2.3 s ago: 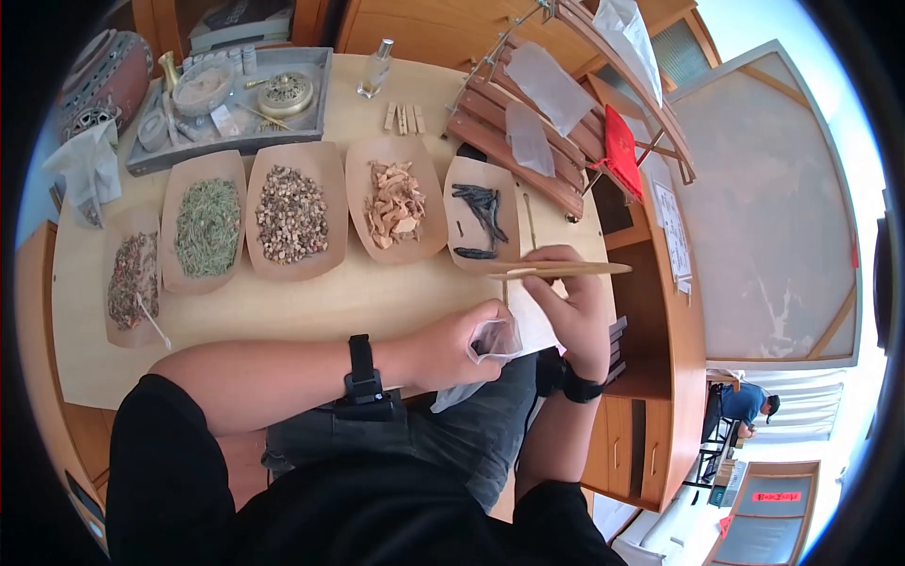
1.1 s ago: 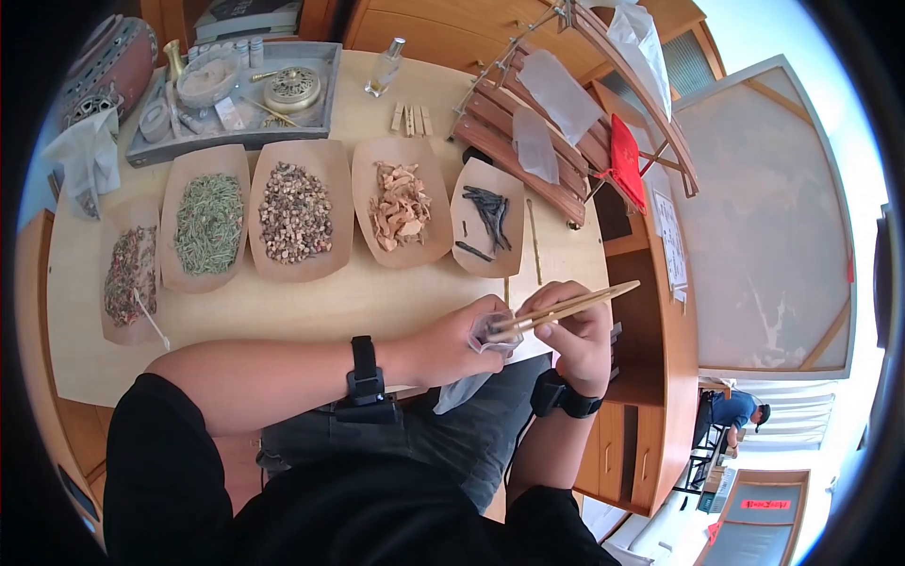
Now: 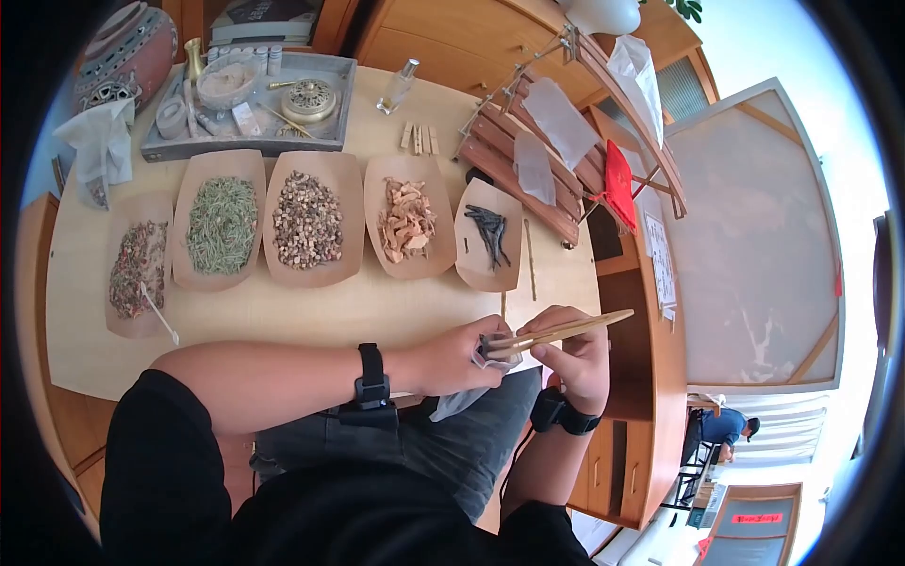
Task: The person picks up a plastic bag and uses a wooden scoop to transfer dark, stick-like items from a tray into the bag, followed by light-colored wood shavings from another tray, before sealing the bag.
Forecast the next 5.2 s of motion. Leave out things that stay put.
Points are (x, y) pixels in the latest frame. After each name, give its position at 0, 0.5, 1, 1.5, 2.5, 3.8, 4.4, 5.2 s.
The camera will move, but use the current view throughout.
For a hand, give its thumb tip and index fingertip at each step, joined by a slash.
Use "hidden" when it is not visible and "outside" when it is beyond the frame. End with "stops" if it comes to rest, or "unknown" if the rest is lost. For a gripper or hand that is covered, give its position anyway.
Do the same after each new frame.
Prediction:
wooden tongs: (559, 331) (541, 261) (575, 272) (570, 337) (566, 362) (582, 321) (535, 252) (537, 256)
long curved dark stick: (499, 246) (499, 246) (489, 245) (500, 294) (484, 326) hidden hidden hidden
left hand: (497, 381)/(508, 355) (495, 387)/(509, 364) (494, 382)/(507, 361) (501, 371)/(516, 335) (501, 381)/(511, 349) (500, 389)/(514, 360) stops
right hand: (533, 349)/(534, 332) (518, 266)/(524, 254) (547, 273)/(555, 262) (551, 337)/(553, 325) (535, 369)/(539, 351) (549, 322)/(555, 306) (505, 261)/(509, 250) (509, 266)/(512, 255)

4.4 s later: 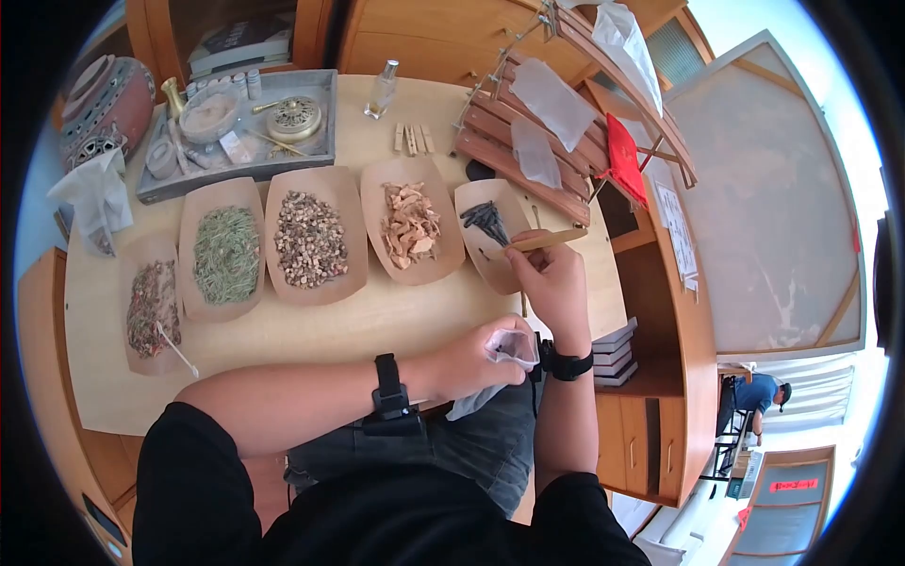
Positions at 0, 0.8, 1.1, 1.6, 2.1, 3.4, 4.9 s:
wooden tongs: (544, 241) (547, 245) (568, 257) (534, 243) (584, 325) (550, 258) (583, 307)
dark stick: hidden hidden hidden hidden hidden (520, 225) (523, 308)
left hand: (522, 382)/(533, 358) (523, 375)/(532, 353) (525, 370)/(531, 350) (523, 374)/(531, 353) (525, 366)/(533, 340) (536, 369)/(532, 342) (530, 359)/(524, 338)
right hand: (515, 253)/(518, 241) (519, 258)/(521, 246) (540, 264)/(543, 251) (510, 256)/(509, 244) (552, 336)/(560, 318) (545, 264)/(550, 257) (596, 305)/(590, 305)

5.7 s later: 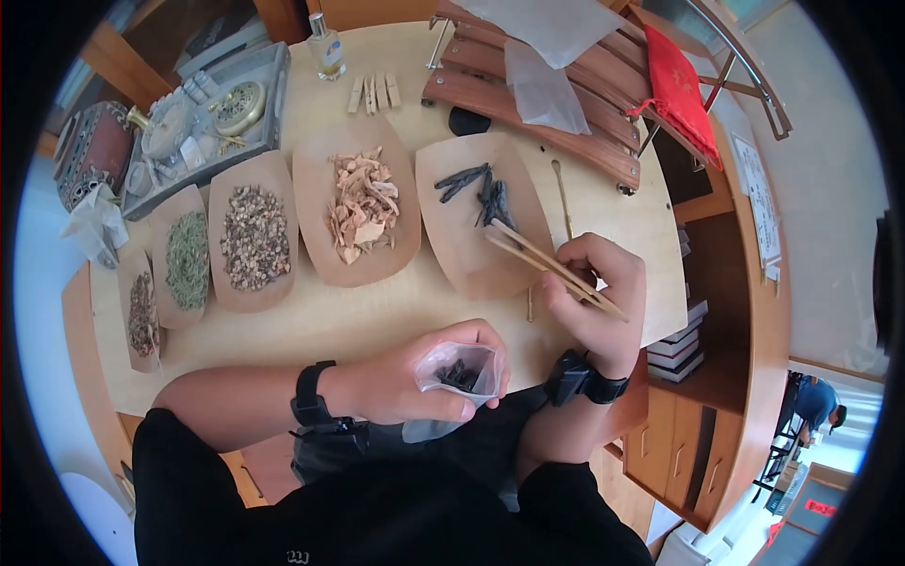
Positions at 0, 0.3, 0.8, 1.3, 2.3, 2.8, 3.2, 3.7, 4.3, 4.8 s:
wooden tongs: (556, 269) (556, 267) (578, 296) (570, 279) (558, 277) (562, 353) (548, 266) (570, 282) (548, 277) (599, 351)
dark stick: hidden hidden (473, 220) (473, 220) (473, 233) (445, 354) hidden hidden hidden hidden
dark stick: hidden hidden hidden hidden (470, 215) (470, 215) (470, 215) (470, 215) (467, 221) (472, 358)
left hand: (476, 416)/(500, 373) (477, 416)/(501, 373) (473, 409)/(497, 366) (477, 413)/(500, 369) (477, 406)/(497, 366) (478, 398)/(499, 360) (476, 412)/(497, 373) (477, 403)/(496, 368) (478, 402)/(496, 367) (475, 409)/(495, 372)
right hand: (549, 276)/(566, 273) (554, 269)/(564, 273) (578, 311)/(590, 307) (572, 301)/(577, 303) (548, 280)/(566, 292) (565, 370)/(584, 350) (536, 268)/(552, 278) (554, 286)/(573, 294) (538, 282)/(555, 289) (609, 359)/(620, 344)

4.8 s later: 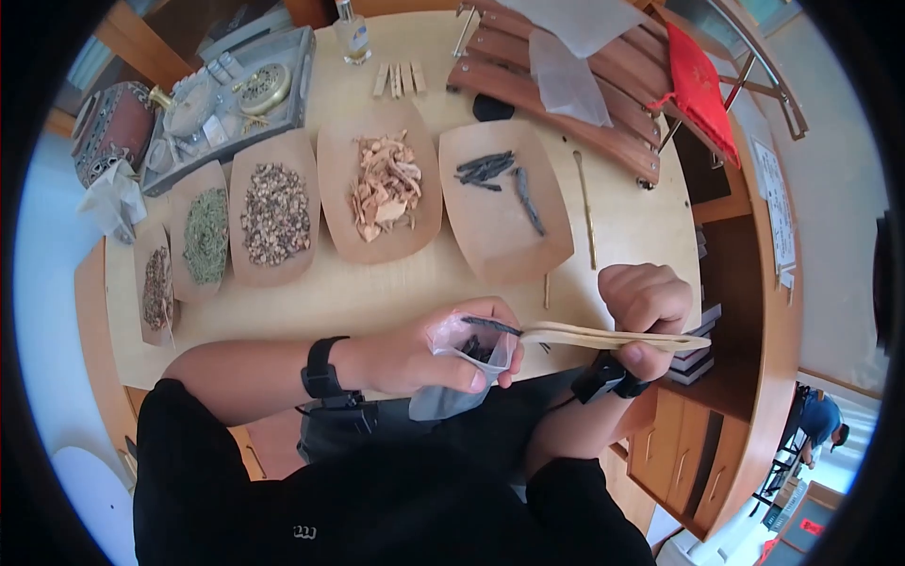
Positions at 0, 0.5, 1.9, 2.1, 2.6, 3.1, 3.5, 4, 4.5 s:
small translucent bag: (471, 351) (477, 382) (477, 388) (478, 382) (478, 374) (474, 366) (467, 367) (471, 394) (475, 445)
wooden tongs: (614, 338) (606, 363) (549, 239) (543, 234) (556, 249) (576, 260) (582, 337) (585, 243) (578, 232)
dark stick: (491, 325) (481, 377) hidden hidden hidden hidden hidden hidden hidden
thin dark stick: (485, 185) (485, 185) (485, 185) (485, 185) (468, 191) (469, 198) (461, 335) hidden hidden
left hand: (488, 389)/(510, 353) (484, 423)/(520, 378) (476, 437)/(521, 387) (480, 429)/(521, 385) (482, 420)/(522, 380) (484, 410)/(519, 376) (477, 411)/(515, 367) (473, 441)/(509, 402) (458, 474)/(499, 448)
right hand: (623, 345)/(634, 333) (614, 377)/(628, 356) (539, 244)/(556, 245) (536, 242)/(559, 240) (546, 252)/(562, 252) (567, 273)/(587, 274) (596, 356)/(606, 339) (576, 248)/(586, 252) (569, 235)/(576, 224)

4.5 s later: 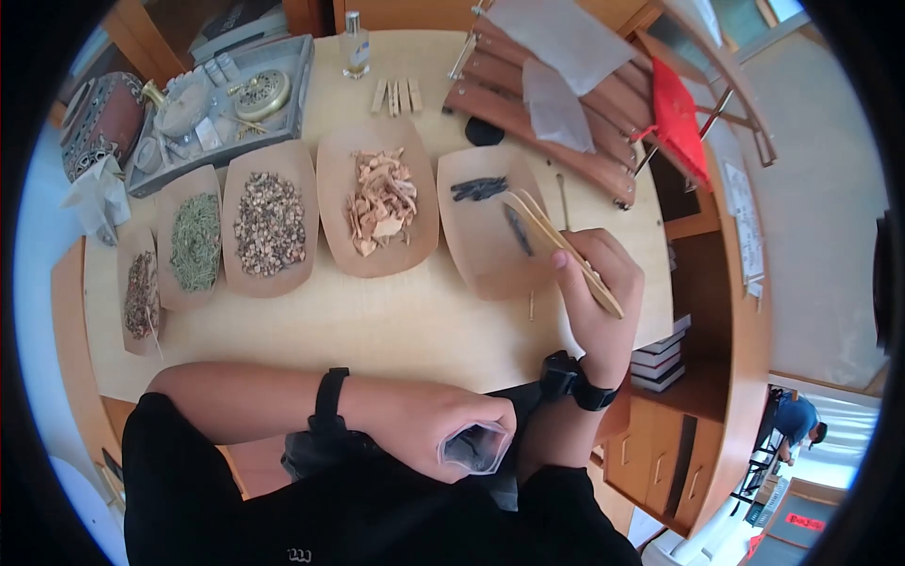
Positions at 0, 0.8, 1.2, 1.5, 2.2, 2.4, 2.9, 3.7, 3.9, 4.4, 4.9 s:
small translucent bag: (474, 449) (486, 440) (482, 438) (490, 433) (487, 433) (487, 435) (489, 431) stops
wooden tongs: (566, 250) (535, 223) (493, 200) (503, 226) (470, 232) (484, 210) (498, 192) (516, 195) (525, 202) (512, 206) (518, 174)
thick dark stick: hidden hidden hidden hidden hidden hidden (406, 235) (406, 235) (406, 235) (406, 235) (426, 226)
left hand: (459, 477)/(496, 450) (469, 463)/(492, 445) (469, 465)/(489, 444) (473, 462)/(492, 441) stops
right hand: (558, 253)/(564, 243) (527, 230)/(523, 198) (478, 211)/(487, 188) (489, 243)/(489, 213) (462, 247)/(452, 213) (485, 227)/(482, 197) (524, 154)/(538, 153) (542, 188)/(563, 183) (540, 177)/(578, 189) (523, 213)/(543, 190) (515, 169)/(541, 113)

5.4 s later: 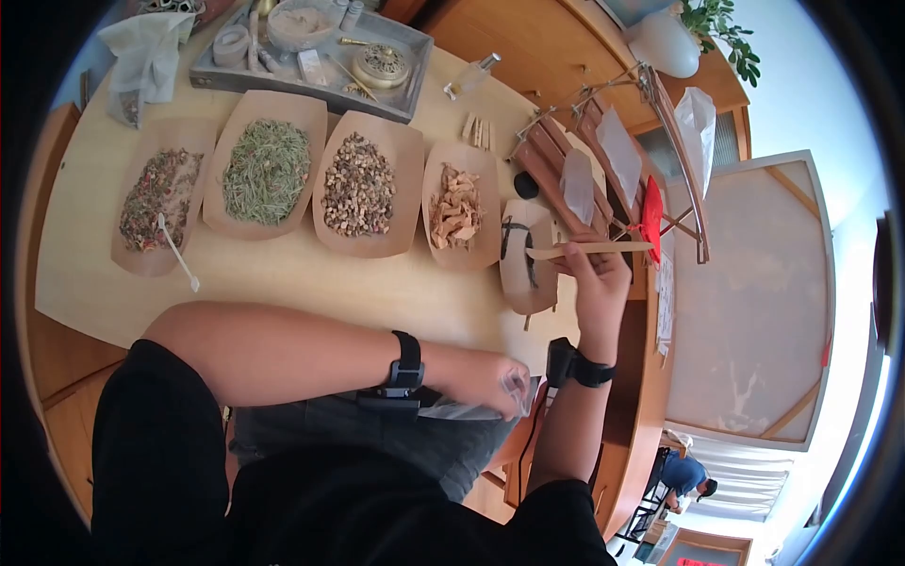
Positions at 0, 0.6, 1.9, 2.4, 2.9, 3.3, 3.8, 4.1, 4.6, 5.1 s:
small translucent bag: (512, 391) (518, 376) (515, 370) (517, 384) (513, 397) (515, 393) (516, 370) (515, 368) (518, 379) (517, 377)
wooden tongs: (590, 249) (607, 344) (597, 388) (613, 339) (565, 223) (574, 229) (602, 340) (584, 372) (583, 275) (588, 274)
thick dark stick: (530, 256) (549, 343) (545, 362) hidden hidden hidden hidden hidden hidden hidden
dark stick: (505, 239) (505, 239) (505, 239) (505, 239) (505, 239) (519, 242) (545, 327) (514, 364) hidden hidden
left hand: (510, 418)/(518, 404) (507, 399)/(538, 380) (518, 395)/(535, 373) (507, 404)/(526, 388) (500, 418)/(510, 409) (501, 416)/(511, 407) (517, 390)/(528, 376) (516, 395)/(533, 380) (507, 402)/(522, 390) (509, 400)/(520, 386)
right hand: (572, 244)/(572, 240) (588, 339)/(587, 336) (565, 371)/(576, 374) (586, 335)/(593, 327) (540, 225)/(544, 224) (545, 228)/(550, 224) (593, 332)/(592, 323) (575, 366)/(577, 354) (561, 274)/(567, 267) (567, 271)/(571, 267)

